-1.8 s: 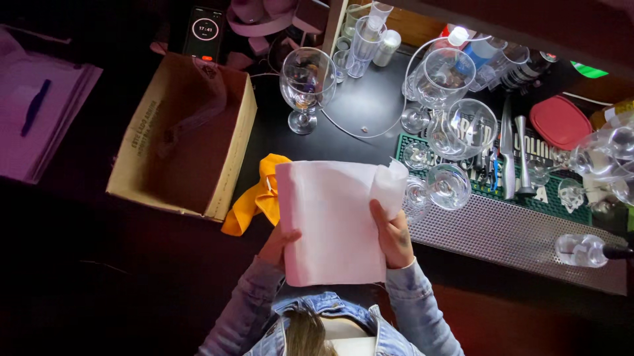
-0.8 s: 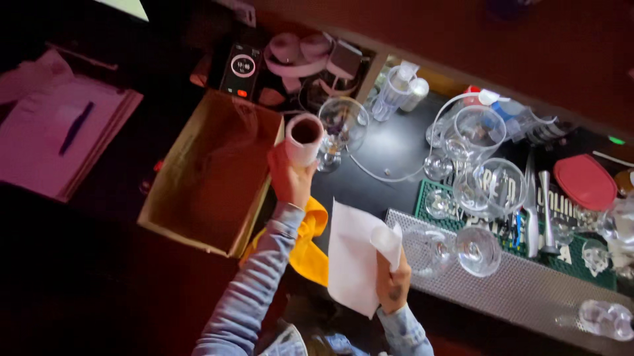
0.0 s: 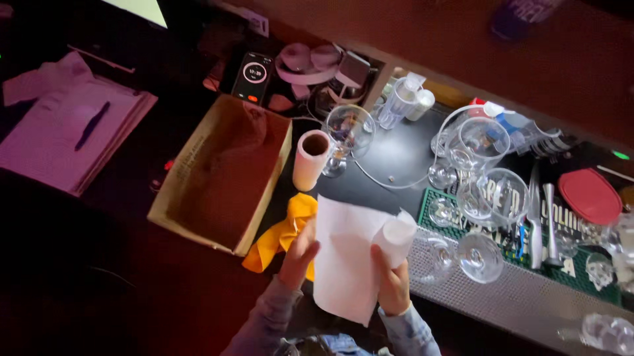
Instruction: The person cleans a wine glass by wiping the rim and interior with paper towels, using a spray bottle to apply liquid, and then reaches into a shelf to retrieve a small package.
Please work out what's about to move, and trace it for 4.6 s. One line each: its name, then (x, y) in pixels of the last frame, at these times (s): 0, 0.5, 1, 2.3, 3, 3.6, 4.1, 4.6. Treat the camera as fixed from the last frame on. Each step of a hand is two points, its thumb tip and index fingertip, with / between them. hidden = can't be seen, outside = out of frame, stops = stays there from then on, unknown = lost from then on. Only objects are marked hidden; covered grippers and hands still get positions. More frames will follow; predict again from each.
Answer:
white paper towel sheet: (354, 257) (341, 262) (445, 329) (456, 308) (495, 330) (520, 352) (506, 347) (519, 341)
clear stemmed wine glass: (448, 257) (448, 257) (448, 257) (441, 276) (466, 315) (486, 316) (477, 313) (491, 318)
left hand: (310, 241)/(308, 213) (306, 259)/(295, 238) outside/(430, 333) (403, 234)/(411, 263) (456, 270)/(455, 304) (468, 264)/(468, 294) (451, 260)/(463, 286) (469, 269)/(480, 296)
right hand: (377, 247)/(372, 239) (379, 274)/(385, 265) (458, 331)/(451, 320) (489, 310)/(476, 287) (476, 310)/(464, 299) (543, 335)/(509, 325) (499, 343)/(486, 332) outside/(490, 348)

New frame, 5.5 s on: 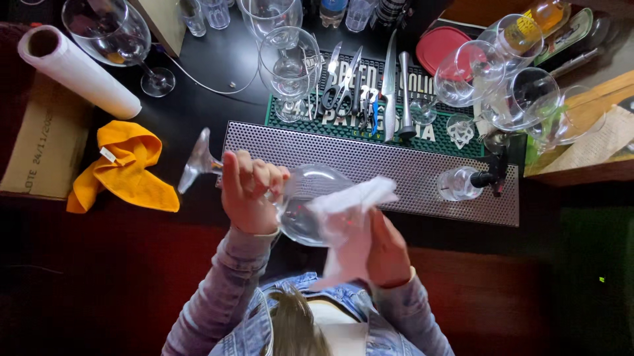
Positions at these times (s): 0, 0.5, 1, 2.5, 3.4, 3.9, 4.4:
white paper towel sheet: (349, 223) (318, 228) (328, 232) (336, 199) (318, 229) (331, 233) (314, 233)
clear stemmed wine glass: (292, 198) (292, 204) (281, 201) (284, 219) (290, 203) (291, 207) (302, 218)
left hand: (226, 154)/(241, 181) (227, 151)/(240, 180) (199, 159)/(224, 186) (229, 210)/(249, 232) (200, 192)/(231, 222) (208, 170)/(231, 201) (234, 165)/(247, 201)
right hand: (375, 218)/(360, 203) (314, 258)/(309, 246) (357, 198)/(313, 210) (339, 183)/(332, 206) (313, 225)/(327, 227) (339, 220)/(332, 205) (292, 257)/(297, 235)

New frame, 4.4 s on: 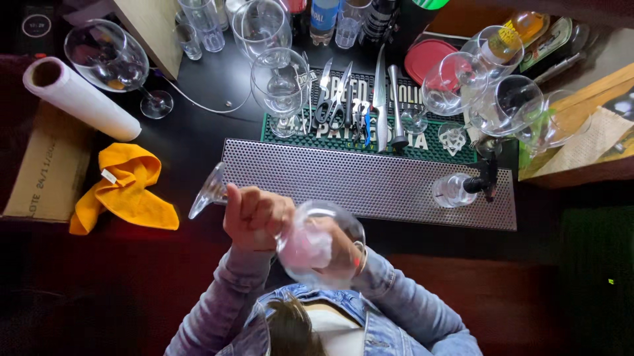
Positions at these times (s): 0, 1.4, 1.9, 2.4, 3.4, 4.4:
white paper towel sheet: (310, 246) (335, 226) (329, 254) (315, 227) (352, 265) (348, 238)
clear stemmed wine glass: (297, 231) (311, 206) (304, 219) (301, 214) (281, 210) (286, 209)
left hand: (229, 183)/(243, 217) (285, 170)/(283, 168) (243, 172)/(267, 193) (238, 173)/(261, 195) (203, 192)/(236, 205) (211, 189)/(239, 202)
right hand: (290, 271)/(293, 248) (327, 220)/(313, 204) (307, 204)/(290, 209) (296, 240)/(284, 226) (351, 239)/(340, 241) (360, 215)/(384, 204)

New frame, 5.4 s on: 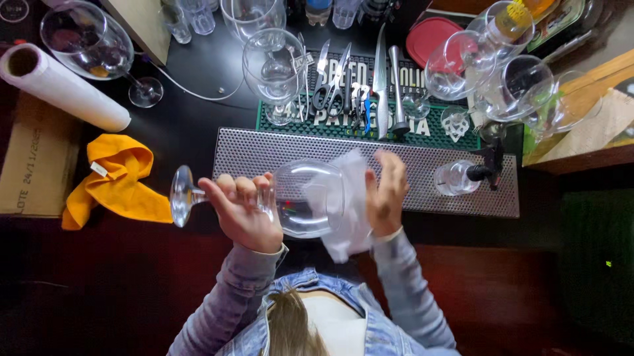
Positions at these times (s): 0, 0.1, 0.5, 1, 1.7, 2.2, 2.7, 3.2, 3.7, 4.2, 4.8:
white paper towel sheet: (342, 203) (343, 210) (346, 208) (346, 208) (346, 208) (346, 208) (346, 208) (346, 208) (343, 185) (321, 171) (377, 177)
clear stemmed wine glass: (285, 199) (289, 195) (341, 173) (338, 174) (329, 183) (322, 189) (318, 191) (311, 190) (309, 189) (312, 190) (322, 185)
clear spray bottle with black trigger: (464, 176) (464, 176) (464, 176) (464, 176) (459, 181) (402, 217) (415, 178) (430, 158) stops
left hand: (204, 186)/(234, 197) (212, 192)/(241, 201) (349, 243)/(344, 209) (335, 199)/(343, 191) (335, 205)/(323, 205) (330, 209)/(319, 212) (325, 210)/(315, 211) (323, 210)/(313, 234) (320, 211)/(311, 218) (314, 219)/(314, 233) (332, 209)/(324, 225)
right hand: (363, 169)/(385, 146) (366, 196)/(341, 180) (407, 158)/(391, 189) (401, 144)/(387, 167) (447, 174)/(457, 152) (373, 222)/(368, 208) (392, 182)/(399, 163) (400, 180)/(437, 186) (343, 189)/(348, 177) (310, 195)/(311, 172) (411, 179)/(399, 171)

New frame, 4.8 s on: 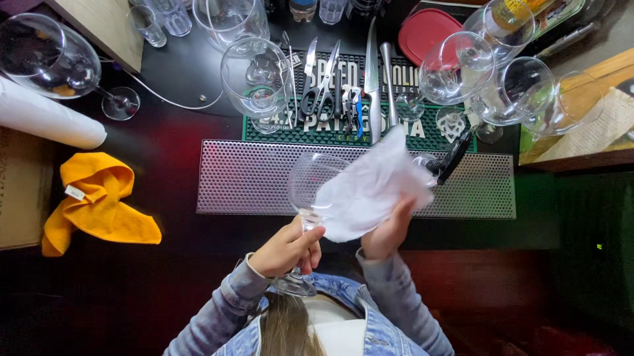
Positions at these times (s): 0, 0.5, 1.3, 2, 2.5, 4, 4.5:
white paper towel sheet: (371, 188) (344, 197) (322, 192) (312, 203) (343, 218) (325, 197) (312, 198)
left hand: (325, 227)/(318, 242) (329, 238)/(317, 278) (318, 243)/(304, 244) (294, 239)/(285, 233) (305, 243)/(287, 230) (323, 239)/(319, 258) (314, 243)/(301, 246)
right hand: (406, 191)/(393, 181) (359, 180)/(357, 167) (309, 189)/(305, 171) (282, 218)/(274, 203) (355, 200)/(362, 182) (306, 222)/(303, 198) (292, 232)/(278, 211)

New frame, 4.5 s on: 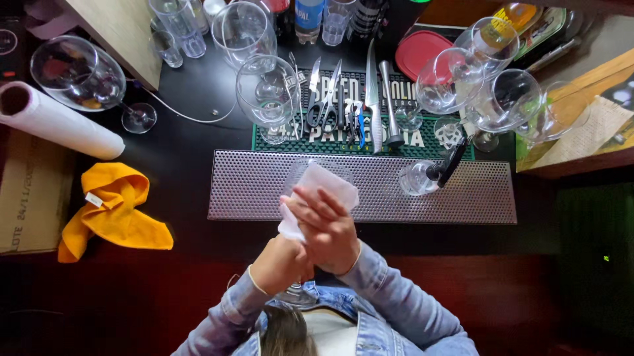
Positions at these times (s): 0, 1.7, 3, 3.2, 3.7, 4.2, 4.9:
white paper towel sheet: (319, 198) (348, 185) (347, 193) (347, 193) (347, 193) (347, 193) (338, 195)
clear stemmed wine glass: (313, 205) (325, 199) (349, 137) (353, 135) (328, 205) (318, 219) (285, 212)
clear spray bottle with black trigger: (426, 176) (426, 176) (426, 176) (429, 171) (431, 230) (399, 223) (428, 176)
left hand: (321, 244)/(308, 248) (328, 235)/(316, 235) (347, 186)/(346, 168) (354, 171)/(345, 161) (339, 230)/(333, 245) (329, 246)/(325, 244) (297, 235)/(283, 236)
right hand: (301, 228)/(288, 211) (333, 232)/(318, 180) (413, 187)/(482, 180) (402, 170)/(460, 147) (414, 220)/(398, 195) (378, 242)/(376, 220) (355, 189)/(396, 176)

